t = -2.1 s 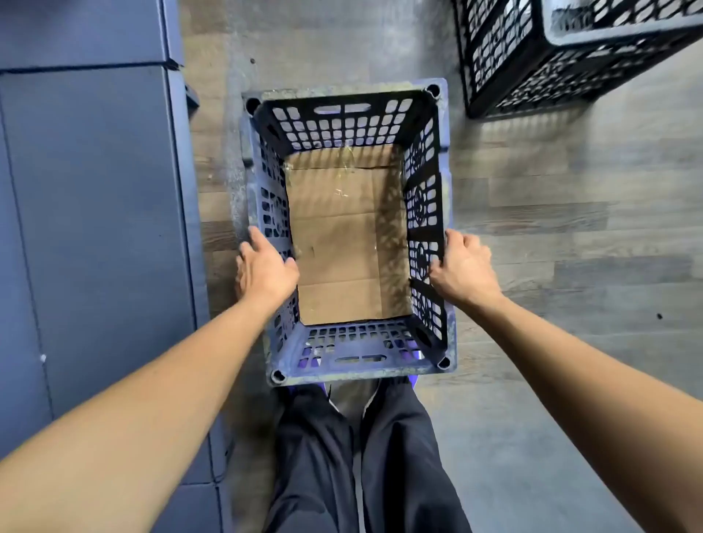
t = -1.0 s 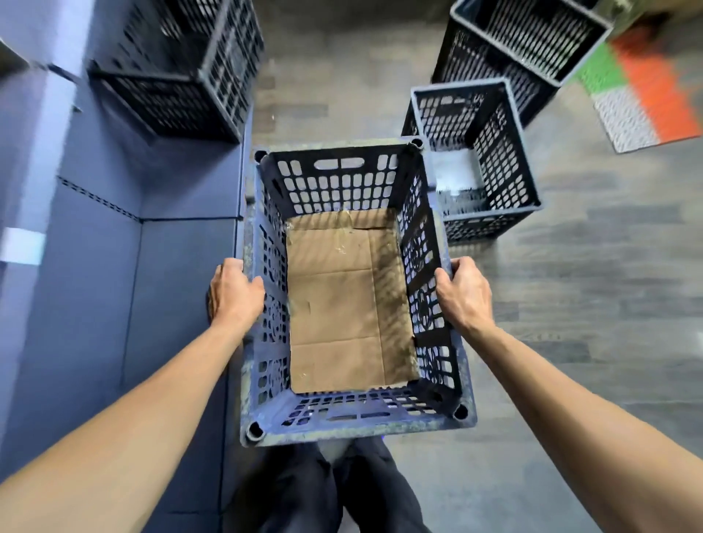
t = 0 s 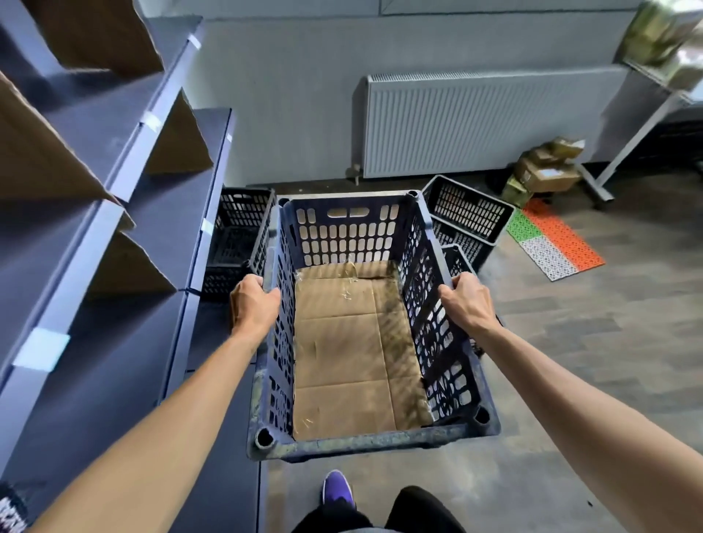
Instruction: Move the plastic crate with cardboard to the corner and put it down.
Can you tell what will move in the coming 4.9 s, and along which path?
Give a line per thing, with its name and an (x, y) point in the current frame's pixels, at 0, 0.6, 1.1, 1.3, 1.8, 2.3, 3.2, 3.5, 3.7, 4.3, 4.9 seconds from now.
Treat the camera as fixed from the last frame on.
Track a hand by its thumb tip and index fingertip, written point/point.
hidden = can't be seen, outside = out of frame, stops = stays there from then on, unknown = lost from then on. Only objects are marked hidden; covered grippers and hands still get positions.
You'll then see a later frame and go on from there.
dark blue plastic crate lined with cardboard: (360, 330) (353, 275) (357, 225) (352, 215) (330, 187) (325, 166) (326, 135) (320, 132) (312, 129) (306, 128) (312, 159)
left hand: (275, 288)/(265, 290) (278, 226)/(273, 230) (290, 179)/(287, 180) (285, 167)/(281, 169) (268, 129)/(263, 123) (269, 111)/(262, 105) (276, 97)/(271, 88) (269, 95)/(265, 89) (263, 94)/(260, 90) (276, 99)/(277, 102) (294, 143)/(296, 141)
right hand: (446, 288)/(451, 296) (427, 218)/(430, 229) (422, 162)/(424, 172) (410, 153)/(413, 161) (381, 132)/(383, 141) (368, 109)/(370, 117) (357, 77)/(359, 83) (345, 73)/(346, 78) (335, 71)/(338, 76) (314, 68)/(318, 75) (317, 110)/(318, 113)

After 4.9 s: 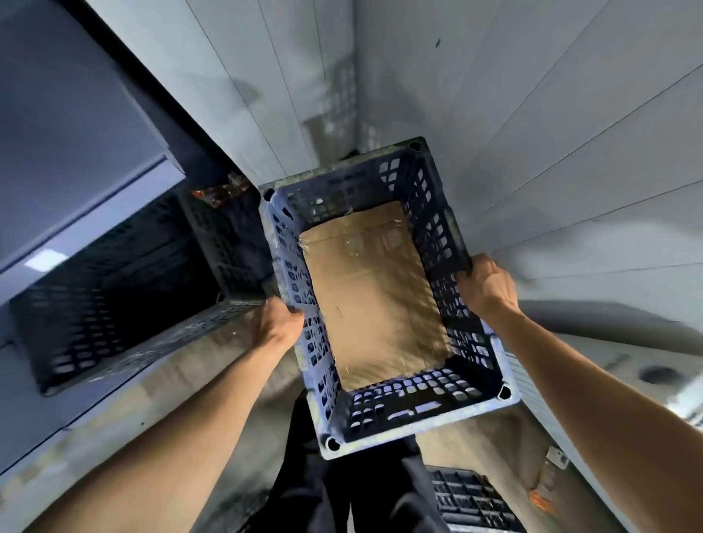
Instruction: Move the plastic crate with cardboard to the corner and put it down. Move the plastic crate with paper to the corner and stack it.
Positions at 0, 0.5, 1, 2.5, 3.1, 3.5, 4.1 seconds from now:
dark blue plastic crate lined with cardboard: (376, 297) (376, 292) (378, 277) (385, 266) (411, 239) stops
left hand: (296, 312)/(294, 319) (324, 301)/(323, 308) (351, 293)/(347, 304) (392, 288)/(378, 262) (390, 353)/(394, 324) (406, 478)/(422, 446) outside
right hand: (466, 271)/(467, 270) (428, 267)/(431, 265) (424, 255)/(435, 247) (441, 290)/(448, 271) (420, 385)/(435, 372) (420, 514)/(438, 502) outside

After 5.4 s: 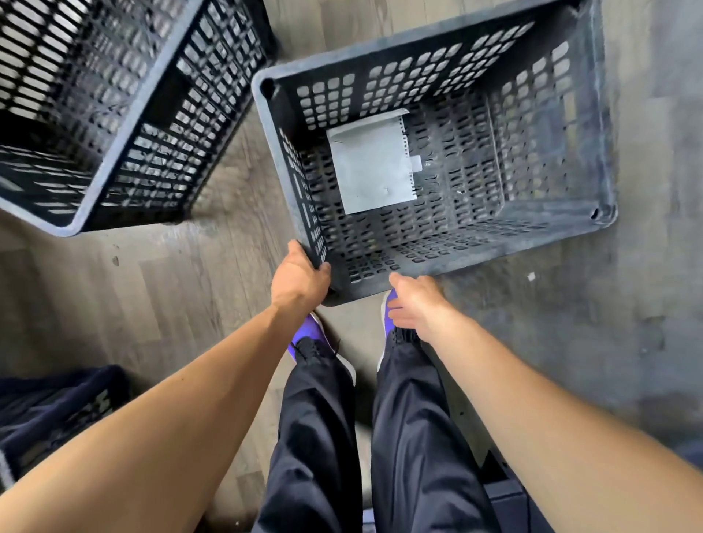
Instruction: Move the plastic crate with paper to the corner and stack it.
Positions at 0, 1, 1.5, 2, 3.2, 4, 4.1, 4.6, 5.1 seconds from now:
black plastic crate with a sheet of paper: (431, 154) (422, 165) (375, 170) (317, 122) outside outside outside outside outside
left hand: (324, 262)/(306, 259) (314, 292)/(319, 259) (257, 428)/(240, 368) outside unknown
right hand: (394, 279)/(394, 299) (422, 275)/(413, 276) (410, 357)/(401, 337) outside unknown

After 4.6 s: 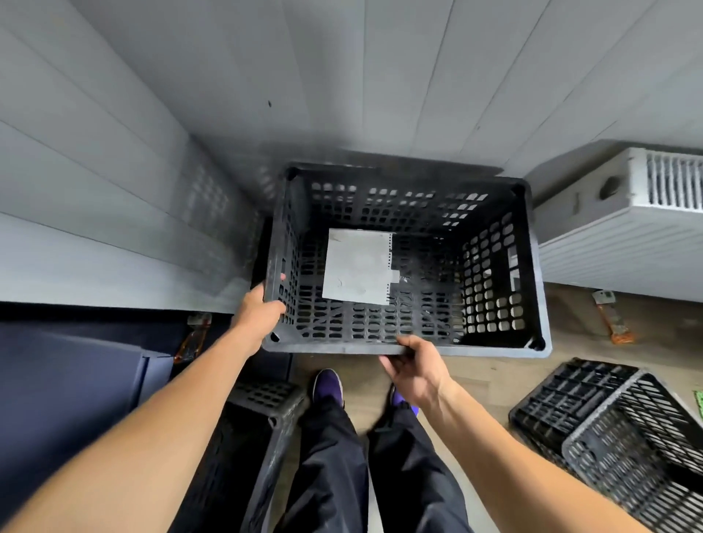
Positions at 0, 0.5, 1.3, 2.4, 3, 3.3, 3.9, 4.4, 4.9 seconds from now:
black plastic crate with a sheet of paper: (401, 264) (378, 249) (374, 250) (381, 262) (383, 269) (378, 268) (378, 272) stops
left hand: (281, 304)/(287, 276) (273, 272)/(273, 256) (271, 298)/(272, 290) (373, 332)/(368, 320) (365, 327)/(370, 326) stops
right hand: (394, 342)/(395, 342) (361, 318)/(361, 318) (384, 338)/(386, 316) (434, 338)/(434, 333) (445, 344)/(435, 334) (439, 342)/(435, 334) stops

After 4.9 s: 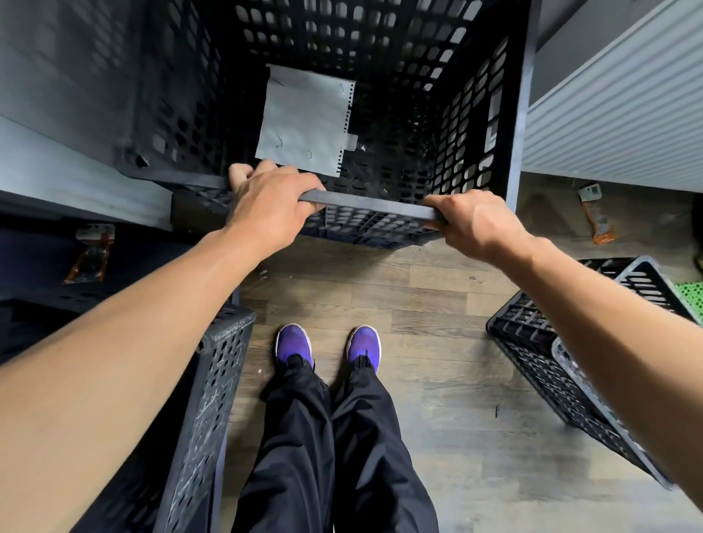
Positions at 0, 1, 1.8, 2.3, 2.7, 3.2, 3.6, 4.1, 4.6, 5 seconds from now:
black plastic crate with a sheet of paper: (341, 99) (347, 94) (353, 95) (353, 95) (360, 92) (382, 102) (382, 103) (383, 105) (364, 95) (349, 93)
left hand: (319, 190)/(323, 191) (320, 183)/(320, 186) (342, 188)/(338, 192) (338, 190)/(338, 188) (231, 192)/(245, 169) (185, 173)/(200, 179) (192, 172)/(200, 180) (241, 191)/(241, 165) (307, 206)/(301, 170) (347, 197)/(340, 188)
right hand: (429, 218)/(425, 209) (437, 201)/(435, 197) (435, 208)/(443, 204) (437, 211)/(437, 205) (352, 209)/(358, 190) (296, 194)/(309, 193) (296, 191)/(308, 190) (289, 192)/(307, 187) (358, 206)/(372, 204) (410, 206)/(419, 195)

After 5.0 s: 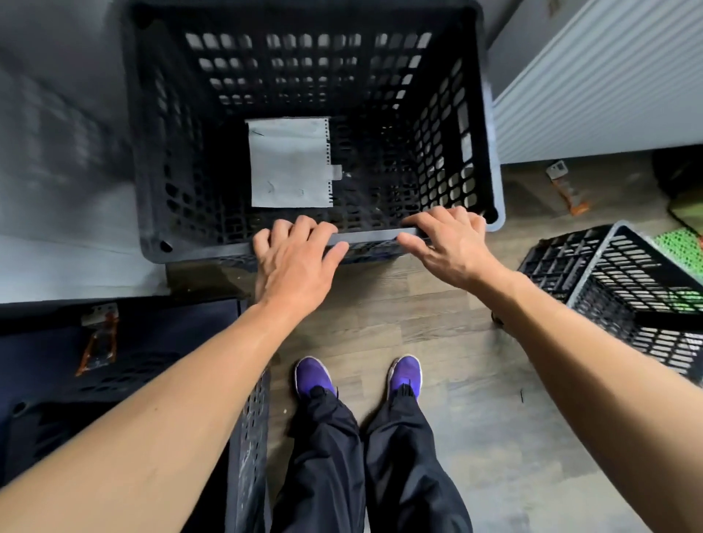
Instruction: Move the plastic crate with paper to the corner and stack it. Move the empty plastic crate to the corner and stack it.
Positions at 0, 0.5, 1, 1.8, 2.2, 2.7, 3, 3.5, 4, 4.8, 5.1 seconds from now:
black plastic crate with a sheet of paper: (316, 134) (298, 133) (348, 217) stops
empty black plastic crate: (621, 302) (621, 302) (621, 302) (621, 302) (617, 316) (603, 316) (600, 316) (616, 315) (615, 311) (620, 329) (663, 329)
left hand: (341, 240)/(331, 230) (394, 246)/(388, 224) (593, 301)/(587, 271) (619, 375)/(623, 352) (572, 353)/(575, 341) (583, 356)/(577, 348) (579, 356)/(577, 349) (601, 351)/(591, 338) (638, 345)/(629, 337) (662, 364)/(658, 350) outside
right hand: (399, 234)/(404, 220) (428, 251)/(418, 222) (609, 311)/(592, 292) (670, 405)/(659, 387) (617, 391)/(624, 371) (621, 389)/(614, 374) (625, 388)/(617, 372) (639, 384)/(636, 382) (648, 360)/(647, 360) (690, 386)/(689, 384) outside

